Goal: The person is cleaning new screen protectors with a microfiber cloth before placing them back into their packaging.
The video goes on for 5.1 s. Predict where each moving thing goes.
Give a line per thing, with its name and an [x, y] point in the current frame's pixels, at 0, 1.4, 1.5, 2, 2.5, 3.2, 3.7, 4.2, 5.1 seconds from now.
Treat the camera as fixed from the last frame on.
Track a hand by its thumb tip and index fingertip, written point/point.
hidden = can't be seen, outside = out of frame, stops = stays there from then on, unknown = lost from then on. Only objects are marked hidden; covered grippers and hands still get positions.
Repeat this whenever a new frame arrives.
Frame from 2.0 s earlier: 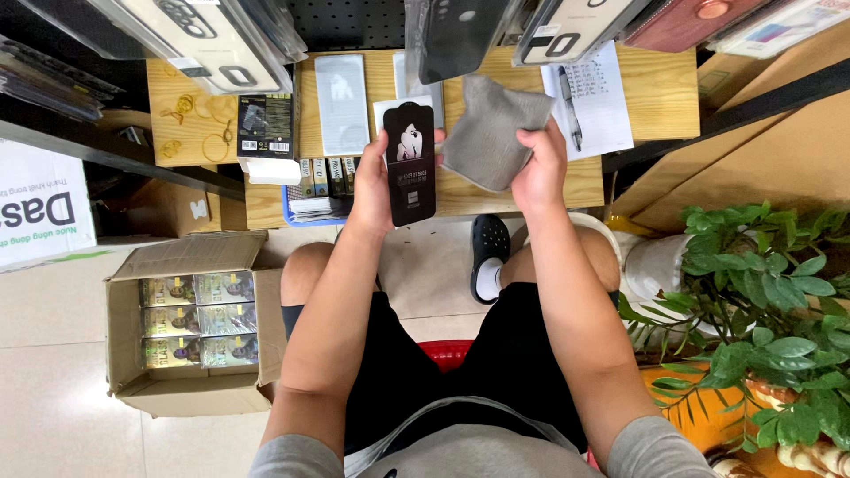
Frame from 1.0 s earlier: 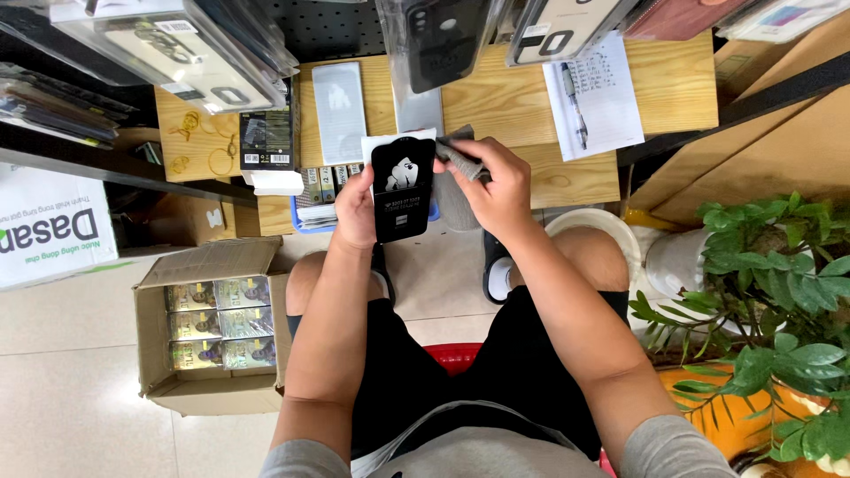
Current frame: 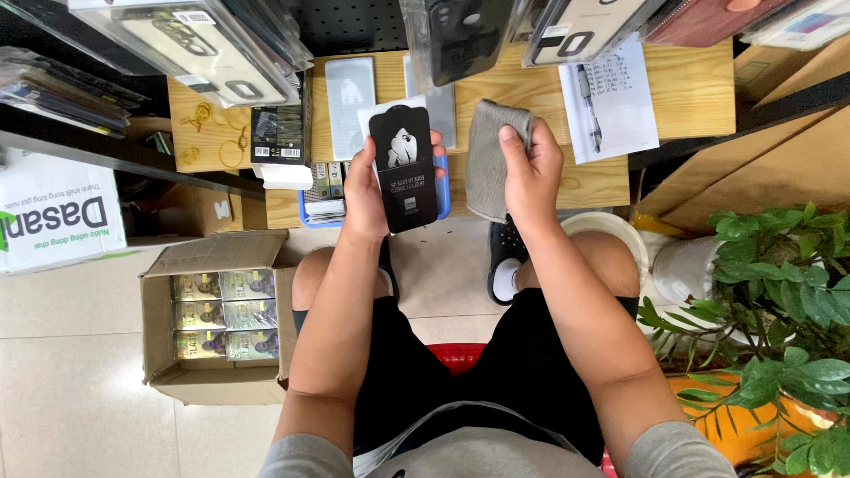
black screen protector with gorilla print: [405, 169] [397, 170] [405, 172] [426, 176] [411, 172] [443, 208] [384, 166] [410, 180] [442, 200]
gray microfiber cloth: [493, 159] [429, 200] [434, 201] [419, 207] [412, 223] [441, 182] [391, 237] [452, 195] [457, 161]
white protective sleeve: [376, 122] [361, 131] [373, 127] [399, 134] [376, 128] [451, 139] [356, 114] [389, 120] [428, 143]
left hand: [369, 136]/[427, 127] [355, 135]/[406, 118] [363, 134]/[429, 123] [387, 144]/[441, 137] [363, 134]/[426, 124] [417, 153]/[456, 153] [330, 128]/[399, 120] [365, 132]/[436, 132] [409, 159]/[434, 142]
right hand: [508, 125]/[504, 128] [444, 183]/[447, 178] [434, 175]/[444, 166] [429, 183]/[427, 185] [417, 208]/[421, 213] [438, 158]/[444, 160] [418, 231]/[398, 226] [463, 176]/[466, 171] [462, 145]/[465, 147]

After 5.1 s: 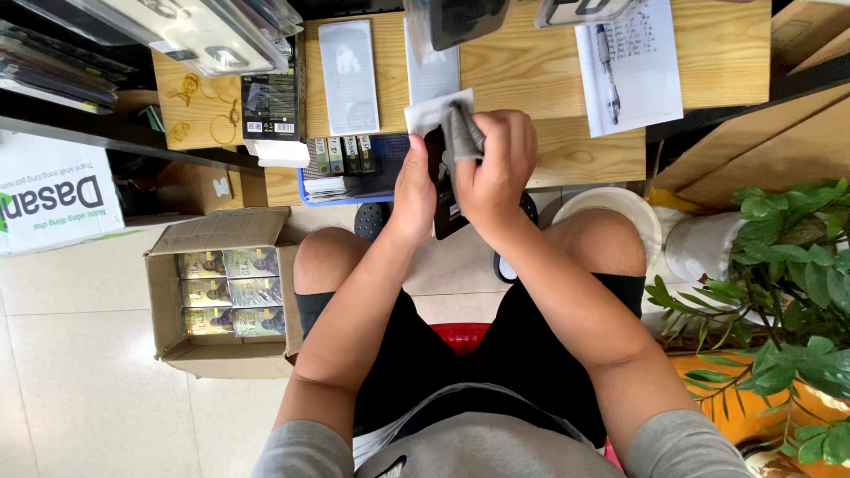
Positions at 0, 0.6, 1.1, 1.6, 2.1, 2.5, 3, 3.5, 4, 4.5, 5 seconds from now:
black screen protector with gorilla print: [445, 179] [417, 158] [438, 166] [401, 148] [400, 146] [401, 150] [353, 126] [365, 120] [445, 153] [432, 172] [424, 156]
gray microfiber cloth: [461, 138] [439, 148] [459, 125] [403, 187] [473, 142] [429, 142] [411, 198] [431, 194] [493, 118] [436, 133] [454, 130]
white protective sleeve: [430, 117] [384, 97] [418, 107] [369, 82] [370, 81] [372, 84] [305, 58] [310, 66] [424, 106] [415, 112] [409, 97]
left hand: [410, 134]/[437, 115] [377, 114]/[415, 92] [406, 123]/[430, 107] [347, 102]/[424, 101] [349, 98]/[416, 90] [356, 103]/[414, 94] [284, 80]/[356, 64] [297, 92]/[377, 65] [437, 118]/[453, 93] [418, 121]/[434, 92] [400, 120]/[435, 113]
right hand: [466, 119]/[470, 122] [451, 144]/[448, 139] [473, 114]/[467, 113] [414, 174]/[400, 176] [480, 124]/[484, 119] [410, 177]/[387, 166] [421, 191]/[401, 179] [431, 167]/[433, 163] [496, 115]/[497, 87] [444, 142]/[433, 111] [416, 162]/[408, 132]

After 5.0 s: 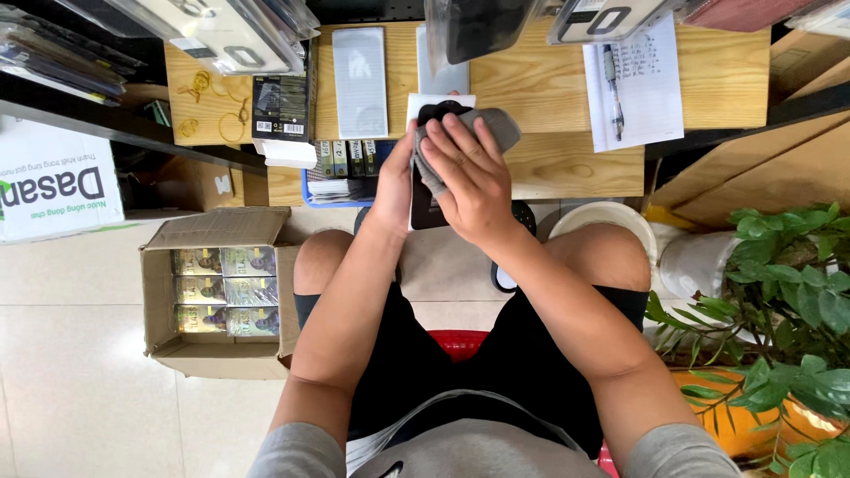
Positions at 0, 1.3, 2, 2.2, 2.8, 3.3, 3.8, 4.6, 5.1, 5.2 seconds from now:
black screen protector with gorilla print: [433, 165] [441, 160] [409, 144] [436, 157] [448, 181] [418, 157] [383, 143] [431, 155] [379, 127] [379, 129]
gray microfiber cloth: [465, 141] [463, 147] [438, 178] [462, 138] [467, 138] [408, 196] [421, 229] [455, 139] [429, 204] [457, 201]
white protective sleeve: [421, 106] [415, 113] [403, 79] [411, 118] [433, 131] [381, 112] [338, 92] [405, 107] [326, 87] [327, 82]
left hand: [412, 128]/[446, 123] [416, 118]/[447, 97] [367, 113]/[415, 88] [414, 126]/[430, 90] [442, 137]/[446, 103] [377, 126]/[441, 116] [331, 109]/[375, 73] [408, 124]/[453, 115] [327, 92]/[391, 74] [325, 90]/[397, 72]
right hand: [426, 171]/[420, 141] [471, 126]/[486, 123] [438, 159]/[453, 158] [466, 119]/[478, 118] [472, 116]/[482, 118] [421, 184]/[413, 180] [416, 224]/[433, 210] [416, 181]/[413, 161] [440, 210]/[429, 201] [474, 174]/[471, 166]

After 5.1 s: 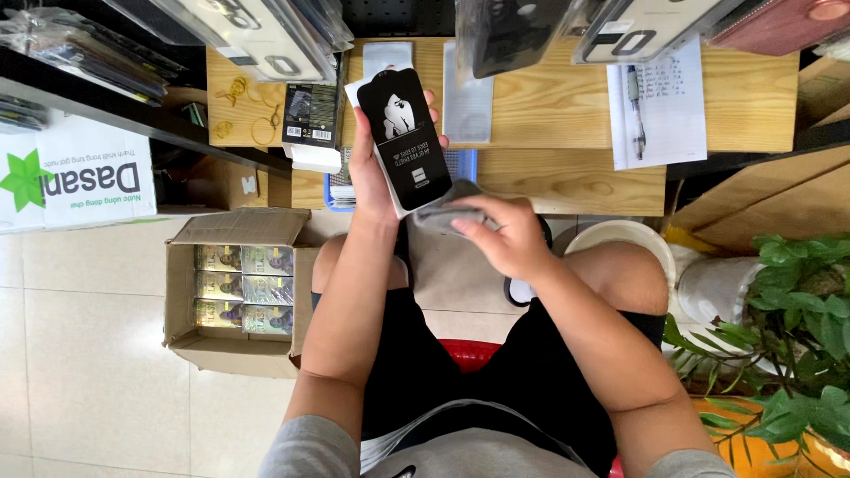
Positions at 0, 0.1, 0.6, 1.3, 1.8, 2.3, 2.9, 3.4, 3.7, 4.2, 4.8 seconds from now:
black screen protector with gorilla print: [405, 137] [405, 138] [456, 171] [466, 160] [466, 150] [509, 139] [454, 171] [451, 165] [452, 162] [423, 152] [426, 154]
gray microfiber cloth: [449, 212] [476, 211] [504, 173] [497, 167] [486, 168] [465, 154] hidden hidden hidden [484, 170] [485, 152]
white protective sleeve: [357, 97] [359, 93] [425, 123] [444, 126] [444, 134] [435, 143] [421, 108] [426, 105] [433, 103] [405, 85] [407, 89]
left hand: [358, 102]/[420, 87] [357, 99]/[426, 85] [426, 133]/[487, 129] [453, 132]/[465, 94] [449, 130]/[446, 98] [414, 116]/[439, 110] [425, 118]/[456, 123] [414, 120]/[487, 128] [419, 127]/[472, 125] [364, 111]/[458, 119] [374, 115]/[457, 121]
right hand: [459, 219]/[448, 209] [494, 185]/[491, 178] [506, 138]/[495, 144] [454, 170]/[499, 111] [457, 178]/[503, 104] [514, 155]/[536, 91] [485, 170]/[473, 154] [479, 160]/[480, 152] [477, 158]/[483, 153] [502, 141]/[495, 151] [472, 153]/[470, 140]

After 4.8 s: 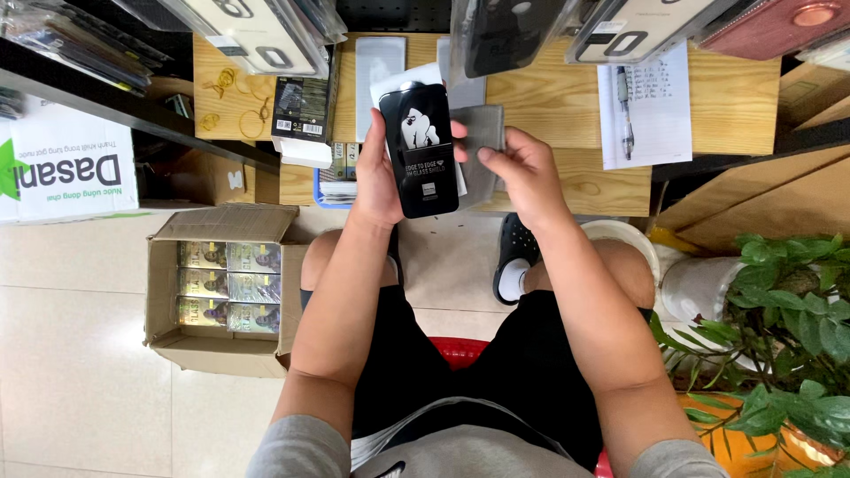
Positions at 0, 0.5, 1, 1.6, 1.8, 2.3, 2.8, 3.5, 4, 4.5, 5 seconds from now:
black screen protector with gorilla print: [421, 150] [449, 159] [445, 164] [462, 173] [468, 181] [468, 197] [458, 189] [414, 143] [457, 169] [457, 178] [449, 175]
gray microfiber cloth: [479, 149] [500, 154] [474, 163] [501, 149] [495, 142] [487, 143] [476, 153] [413, 217] [516, 135] [474, 142] [480, 156]
white protective sleeve: [402, 84] [432, 103] [425, 112] [447, 124] [455, 131] [457, 137] [462, 122] [392, 79] [440, 111] [437, 121] [440, 112]
left hand: [369, 109]/[452, 117] [423, 116]/[457, 114] [415, 131]/[442, 122] [441, 134]/[477, 128] [458, 140]/[486, 122] [469, 147]/[492, 138] [449, 145]/[481, 143] [365, 105]/[444, 111] [435, 128]/[483, 145] [435, 130]/[481, 130] [422, 129]/[468, 128]
right hand: [467, 149]/[464, 137] [493, 142]/[514, 131] [470, 151]/[496, 148] [502, 129]/[518, 130] [499, 131]/[515, 128] [490, 133]/[506, 131] [473, 150]/[489, 145] [425, 206]/[422, 211] [513, 136]/[527, 132] [494, 154]/[476, 126] [461, 176]/[436, 160]

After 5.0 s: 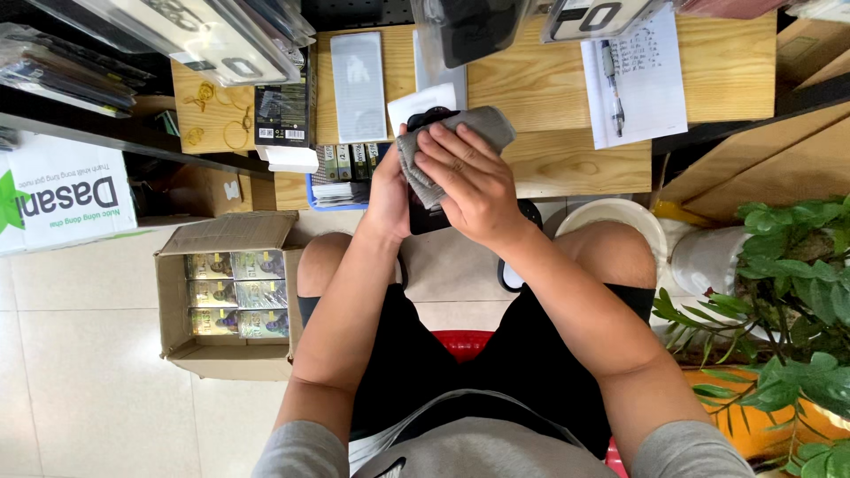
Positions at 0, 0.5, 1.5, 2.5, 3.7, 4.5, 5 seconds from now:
black screen protector with gorilla print: [430, 170] [376, 135] [436, 173] [369, 138] [402, 151] [447, 171] [441, 178]
gray microfiber cloth: [456, 149] [416, 198] [449, 134] [414, 214] [448, 176] [481, 140] [439, 162]
white protective sleeve: [414, 106] [340, 75] [414, 109] [328, 75] [358, 97] [426, 118] [424, 114]
left hand: [398, 126]/[445, 120] [326, 106]/[397, 94] [408, 125]/[452, 117] [310, 105]/[386, 82] [367, 109]/[407, 93] [429, 128]/[449, 112] [419, 144]/[450, 139]
right hand: [439, 170]/[412, 157] [413, 217]/[377, 216] [469, 143]/[447, 119] [416, 227]/[382, 229] [446, 159]/[464, 153] [482, 120]/[501, 117] [432, 153]/[452, 149]

